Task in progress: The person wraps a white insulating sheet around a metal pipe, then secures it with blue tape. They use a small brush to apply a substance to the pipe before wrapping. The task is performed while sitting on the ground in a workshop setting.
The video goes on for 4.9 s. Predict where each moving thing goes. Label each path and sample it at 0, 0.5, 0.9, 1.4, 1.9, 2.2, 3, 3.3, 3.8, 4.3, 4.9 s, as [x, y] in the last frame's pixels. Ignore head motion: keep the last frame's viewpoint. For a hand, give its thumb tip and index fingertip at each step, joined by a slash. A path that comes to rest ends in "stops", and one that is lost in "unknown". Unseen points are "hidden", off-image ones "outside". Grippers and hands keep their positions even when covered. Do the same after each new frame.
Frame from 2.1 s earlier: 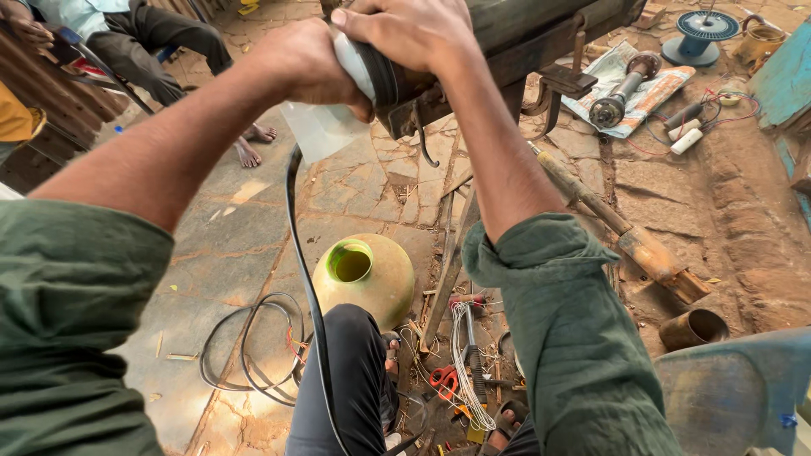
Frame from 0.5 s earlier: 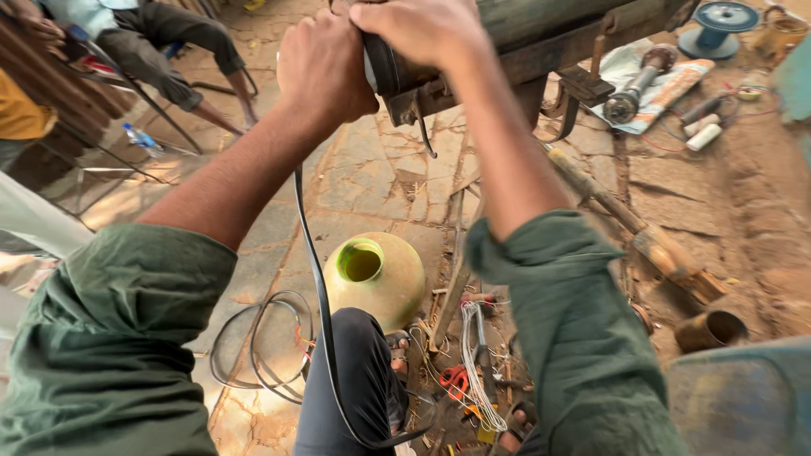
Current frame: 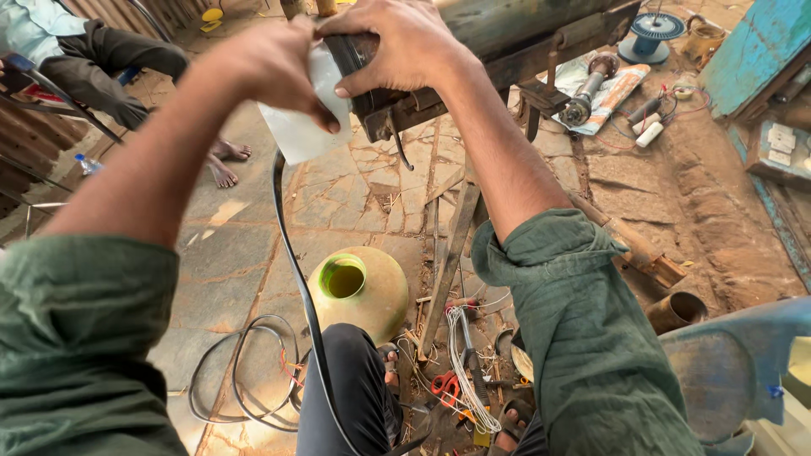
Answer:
white insulating sheet: [308, 117] [330, 75] [339, 68] [335, 78] [345, 79] [331, 79] [352, 83] [358, 94] [330, 115] stops
large metal pipe: [520, 23] [511, 25] [516, 23] [512, 28] [515, 21] [517, 19] [524, 31] [512, 17] [506, 20] [503, 32] [499, 35]
left hand: [332, 135]/[305, 44] [341, 116]/[314, 43] [347, 119]/[308, 51] [340, 124]/[306, 39] [351, 126]/[310, 0] [334, 127]/[315, 60] [352, 111]/[315, 27] [353, 129]/[309, 28] [350, 86]/[363, 85] [344, 70]/[355, 75] [347, 79]/[356, 79]
right hand: [343, 98]/[324, 24] [345, 86]/[329, 22] [347, 98]/[329, 17] [347, 100]/[327, 21] [351, 98]/[338, 27] [351, 103]/[335, 22] [362, 112]/[343, 17] [354, 104]/[341, 30] [365, 110]/[338, 43] [363, 112]/[338, 46] [364, 108]/[343, 40]

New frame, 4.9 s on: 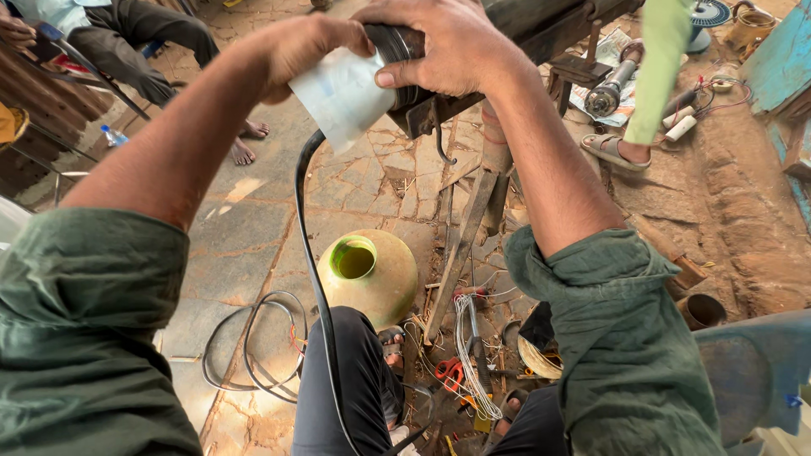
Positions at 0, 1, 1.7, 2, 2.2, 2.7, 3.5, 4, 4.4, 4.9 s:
white insulating sheet: [343, 95] [349, 95] [355, 103] [355, 100] [353, 101] [348, 109] [384, 90] [424, 131] [489, 166] [527, 163]
large metal pipe: [526, 15] [525, 16] [525, 19] [523, 18] [515, 19] [509, 25] [435, 46] [464, 46] [436, 31] [452, 15]
left hand: [367, 57]/[375, 59] [367, 60]/[378, 58] [372, 66]/[381, 63] [370, 62]/[376, 67] [371, 57]/[376, 65] [383, 113]/[378, 78] [397, 153]/[353, 103] [361, 172]/[408, 78] [439, 161]/[530, 115] [515, 164]/[546, 92]
right hand: [383, 88]/[365, 17] [384, 88]/[363, 14] [387, 91]/[362, 21] [387, 88]/[366, 17] [387, 88]/[366, 17] [387, 81]/[363, 20] [405, 84]/[405, 24] [460, 176]/[483, 64] [495, 187]/[538, 154] [540, 161]/[560, 111]

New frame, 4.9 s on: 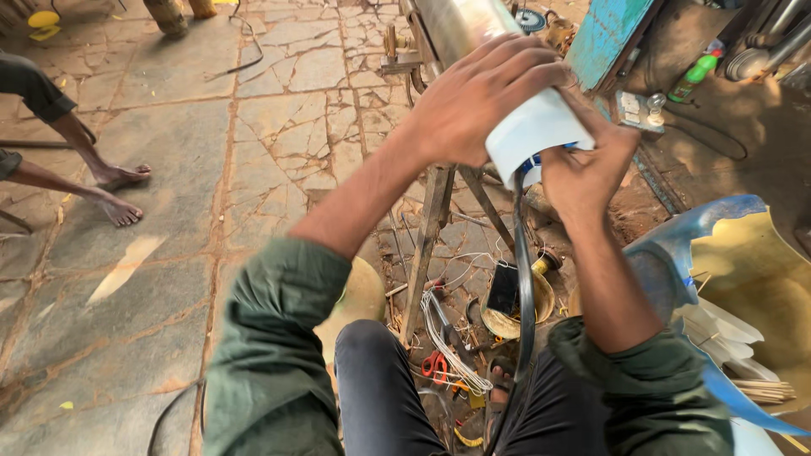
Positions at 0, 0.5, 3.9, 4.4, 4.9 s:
white insulating sheet: [537, 130] [405, 122] [328, 115] [352, 114] [379, 113]
large metal pipe: [466, 23] [443, 17] hidden hidden [513, 38]
left hand: [519, 136]/[549, 73] [364, 128]/[354, 64] [346, 132]/[317, 116] [344, 120]/[322, 112] [317, 93]/[321, 43]
right hand: [541, 128]/[552, 87] [414, 102]/[400, 52] unknown

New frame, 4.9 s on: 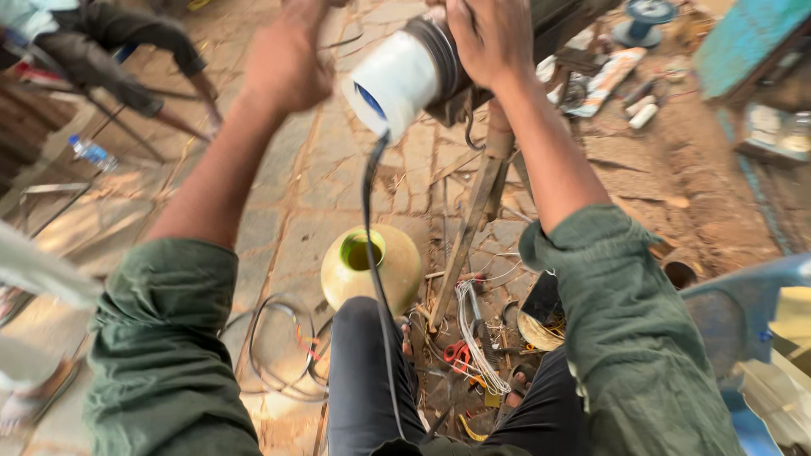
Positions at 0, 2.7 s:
left hand: [334, 55]/[341, 6] [409, 117]/[380, 69]
right hand: [460, 6]/[457, 3] [406, 7]/[417, 13]

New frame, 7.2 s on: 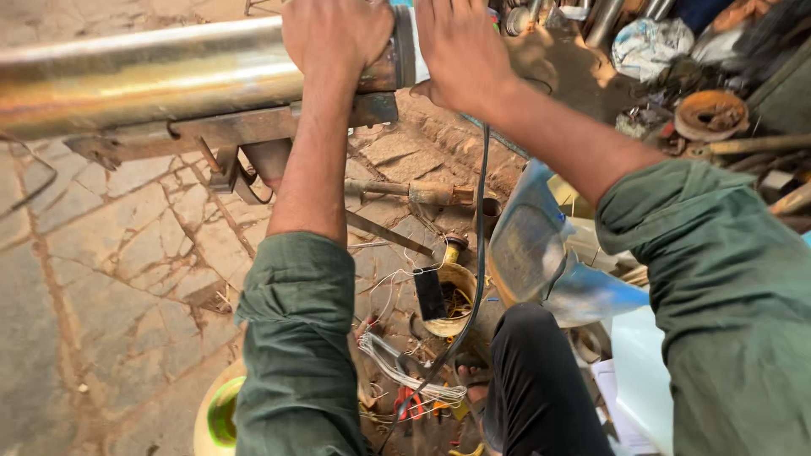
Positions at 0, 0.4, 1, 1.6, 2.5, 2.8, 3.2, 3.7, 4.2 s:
white insulating sheet: [418, 51] [417, 57] [415, 66] [351, 171] [332, 167] [303, 176] [253, 159] [265, 206] [265, 206]
large metal pipe: [177, 76] [169, 71] [154, 61] [236, 19] [237, 64] [246, 64] [241, 111] hidden hidden
black power cable: [480, 266] [480, 266] [480, 266] [480, 266] [480, 266] [480, 266] [441, 360] [466, 350] [492, 275]

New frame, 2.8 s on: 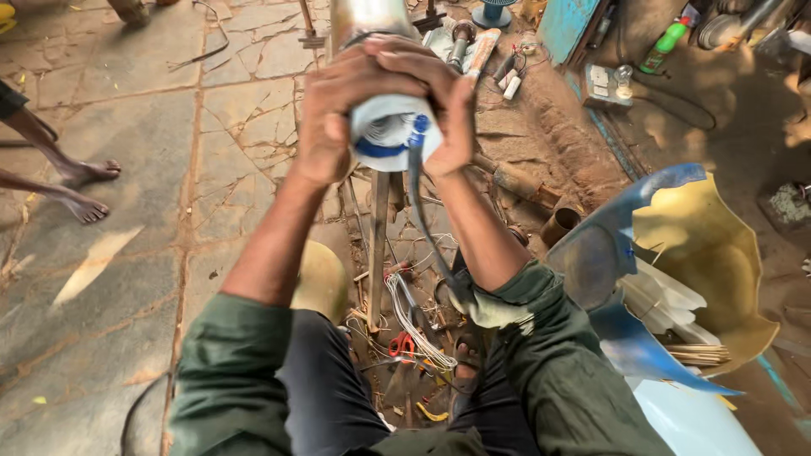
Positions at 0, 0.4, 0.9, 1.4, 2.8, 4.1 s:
white insulating sheet: [393, 124] [364, 97] [357, 139] stops
large metal pipe: [374, 16] [357, 51] hidden hidden hidden hidden
black power cable: [441, 266] [417, 312] [451, 320] [488, 259] stops
blue tape roll: hidden hidden hidden hidden [553, 368] [455, 392]
left hand: [355, 126]/[415, 82] [344, 141]/[315, 91] [373, 306]/[373, 294] [373, 319]/[378, 312] [451, 360]/[453, 354] [434, 396]/[442, 378]
right hand: [474, 81]/[393, 56] [429, 284]/[396, 281] [487, 350]/[459, 344] [632, 370]/[609, 360] [561, 392]/[559, 379] [450, 415]/[452, 366]

